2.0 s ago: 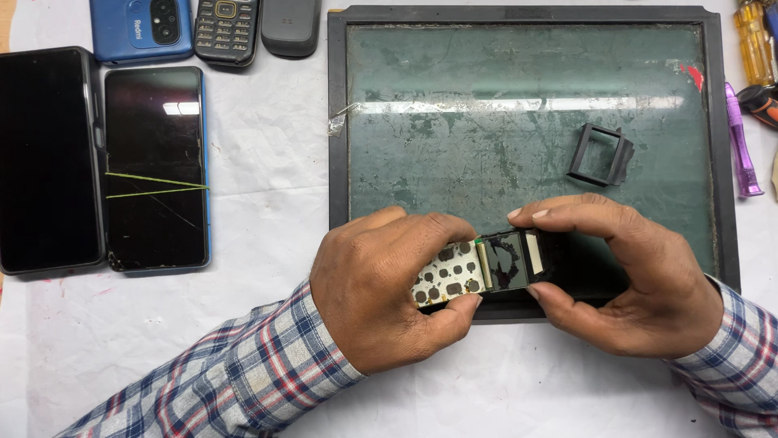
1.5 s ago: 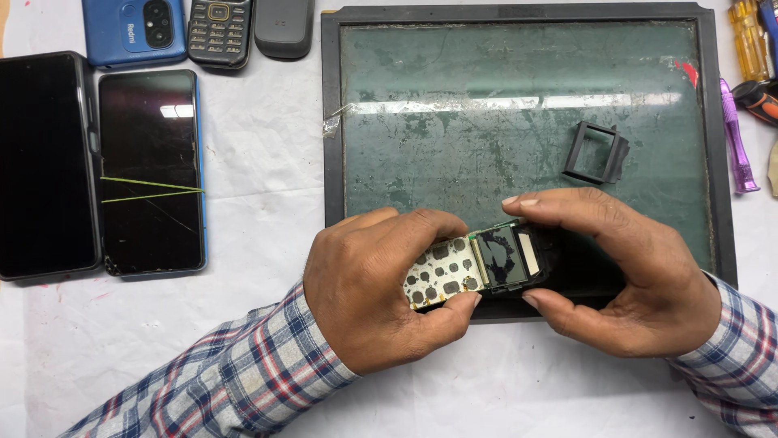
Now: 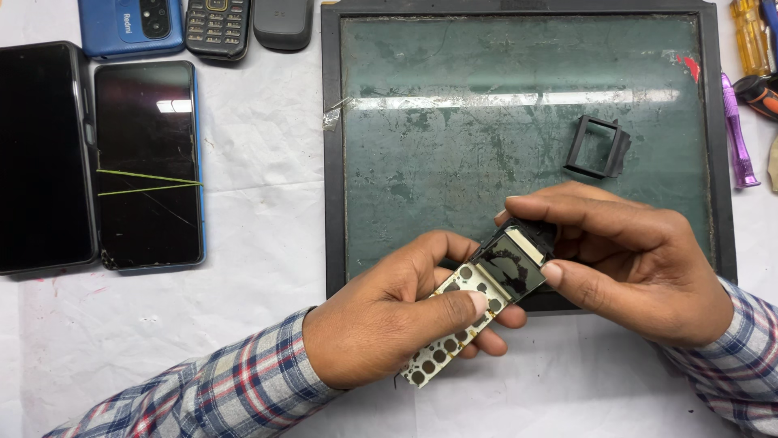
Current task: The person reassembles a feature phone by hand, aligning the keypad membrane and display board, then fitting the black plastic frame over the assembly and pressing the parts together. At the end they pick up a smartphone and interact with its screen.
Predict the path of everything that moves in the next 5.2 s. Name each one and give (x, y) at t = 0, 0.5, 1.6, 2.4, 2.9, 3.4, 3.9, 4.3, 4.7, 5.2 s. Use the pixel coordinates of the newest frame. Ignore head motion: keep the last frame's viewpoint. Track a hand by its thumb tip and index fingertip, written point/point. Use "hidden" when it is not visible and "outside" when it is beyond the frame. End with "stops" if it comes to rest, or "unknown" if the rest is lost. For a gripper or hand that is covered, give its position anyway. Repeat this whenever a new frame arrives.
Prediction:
feature phone circuit board with keypad and display: (467, 305) (462, 325) (454, 331) (453, 336) (457, 331) (461, 340) stops
black plastic display holder with white backing: (523, 249) (521, 271) (525, 281) (524, 296) (532, 310) (557, 257) (565, 224) (554, 206) (543, 272) (509, 312)
left hand: (477, 293)/(488, 271) (487, 309)/(492, 301) (492, 293)/(500, 319) (507, 306)/(503, 336) (515, 306)/(498, 356) (497, 300)/(496, 340) (494, 305)/(497, 343) (492, 307)/(495, 344) (491, 306)/(495, 344) (487, 317)/(488, 349)
right hand: (556, 270)/(521, 208) (550, 299)/(512, 230) (557, 313)/(518, 243) (554, 333)/(514, 266) (558, 345)/(519, 280) (604, 288)/(565, 213) (604, 207)/(583, 215) (591, 208)/(564, 216) (577, 252)/(546, 222) (539, 297)/(511, 267)

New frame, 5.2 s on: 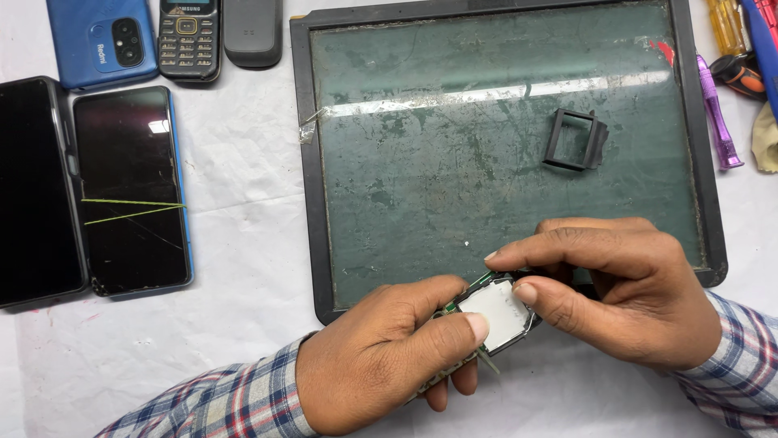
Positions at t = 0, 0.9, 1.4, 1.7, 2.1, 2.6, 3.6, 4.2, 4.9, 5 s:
feature phone circuit board with keypad and display: (453, 343) (443, 334) (442, 332) (445, 342) (444, 338) (443, 336) (443, 346) (445, 340) stops
black plastic display holder with white backing: (502, 310) (504, 306) (520, 305) (510, 297) (509, 288) (502, 287) (504, 291) (504, 293) (514, 334) (514, 335)
left hand: (476, 318)/(484, 348) (488, 330)/(486, 339) (492, 320)/(498, 337) (474, 319)/(484, 335) (469, 315)/(486, 320) (470, 312)/(484, 320) (461, 281)/(492, 319) (475, 304)/(489, 324) (500, 329)/(494, 344) (496, 327)/(497, 342)
right hand: (531, 293)/(502, 265) (527, 292)/(498, 261) (552, 332)/(508, 250) (543, 323)/(505, 260) (545, 312)/(508, 248) (534, 311)/(497, 246) (536, 327)/(494, 253) (533, 327)/(495, 256) (540, 372)/(500, 299) (539, 372)/(499, 299)

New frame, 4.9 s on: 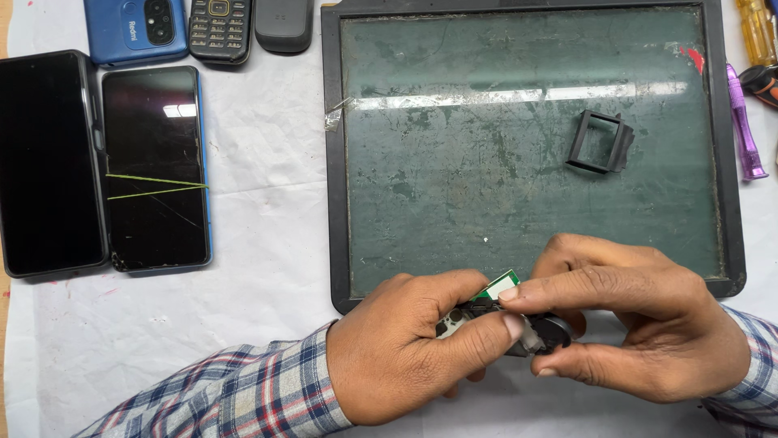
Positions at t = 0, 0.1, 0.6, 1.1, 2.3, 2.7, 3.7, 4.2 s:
feature phone circuit board with keypad and display: (456, 331) (456, 331) (458, 334) (457, 335) (448, 299) (475, 299) (486, 309) (487, 309)
black plastic display holder with white backing: (525, 333) (525, 334) (526, 334) (528, 299) (515, 276) (544, 273) (550, 264) (549, 268)
left hand: (513, 327)/(504, 343) (509, 325)/(507, 341) (483, 312)/(505, 332) (458, 317)/(512, 315) (481, 287)/(479, 281) (498, 315)/(494, 280) (513, 310)/(505, 292) (511, 312)/(500, 309)
right hand: (550, 372)/(513, 298) (549, 372)/(513, 297) (549, 368)/(515, 299) (564, 325)/(531, 256) (556, 294)/(538, 213) (556, 293)/(536, 260) (580, 272)/(556, 252) (572, 276)/(552, 259)

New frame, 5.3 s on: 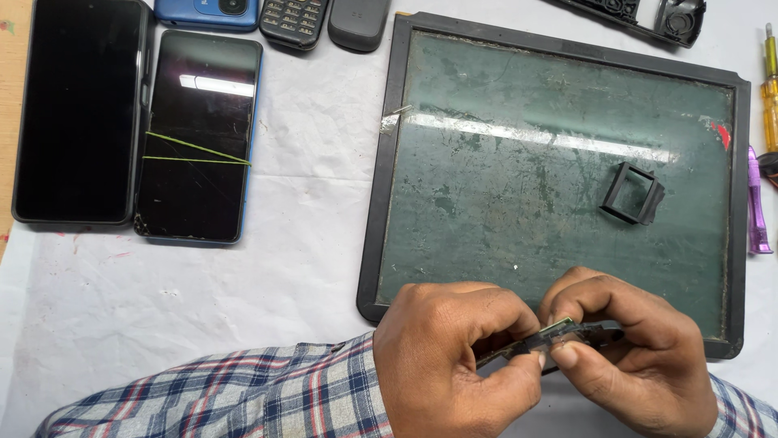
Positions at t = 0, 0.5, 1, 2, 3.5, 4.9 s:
feature phone circuit board with keypad and display: (501, 353) (499, 341) (498, 336) (502, 318) (502, 260) (570, 155)
black plastic display holder with white backing: (569, 337) (572, 321) (573, 321) (582, 298) (578, 268) (614, 189)
left hand: (528, 368)/(526, 360) (541, 360)/(533, 335) (537, 353)/(521, 340) (549, 340)/(546, 300) (524, 309)/(523, 239) (317, 118)/(251, 49)
right hand: (561, 349)/(559, 328) (574, 327)/(568, 306) (575, 327)/(568, 311) (596, 295)/(581, 270) (605, 289)/(562, 243) (582, 207)/(611, 173)

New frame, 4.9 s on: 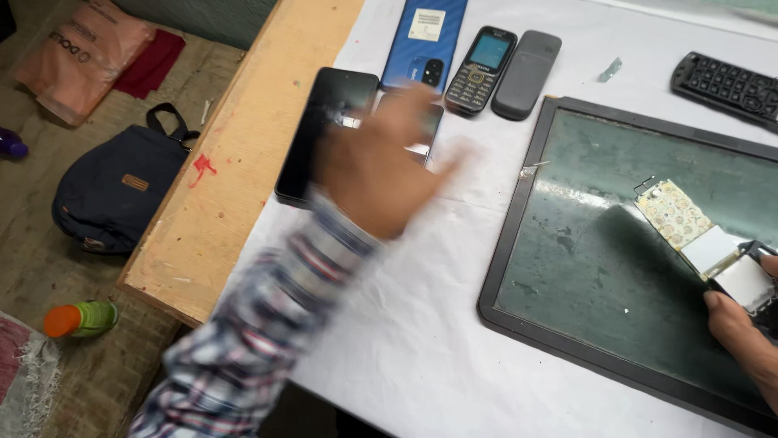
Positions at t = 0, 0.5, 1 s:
feature phone circuit board with keypad and display: (695, 237) (731, 211) (727, 211)
black plastic display holder with white backing: (750, 282) (773, 258) (773, 254)
left hand: (466, 159)/(429, 108) (364, 139)/(302, 116) (324, 97)/(304, 105)
right hand: (706, 293)/(747, 265) (727, 264)/(771, 250) (736, 262)/outside

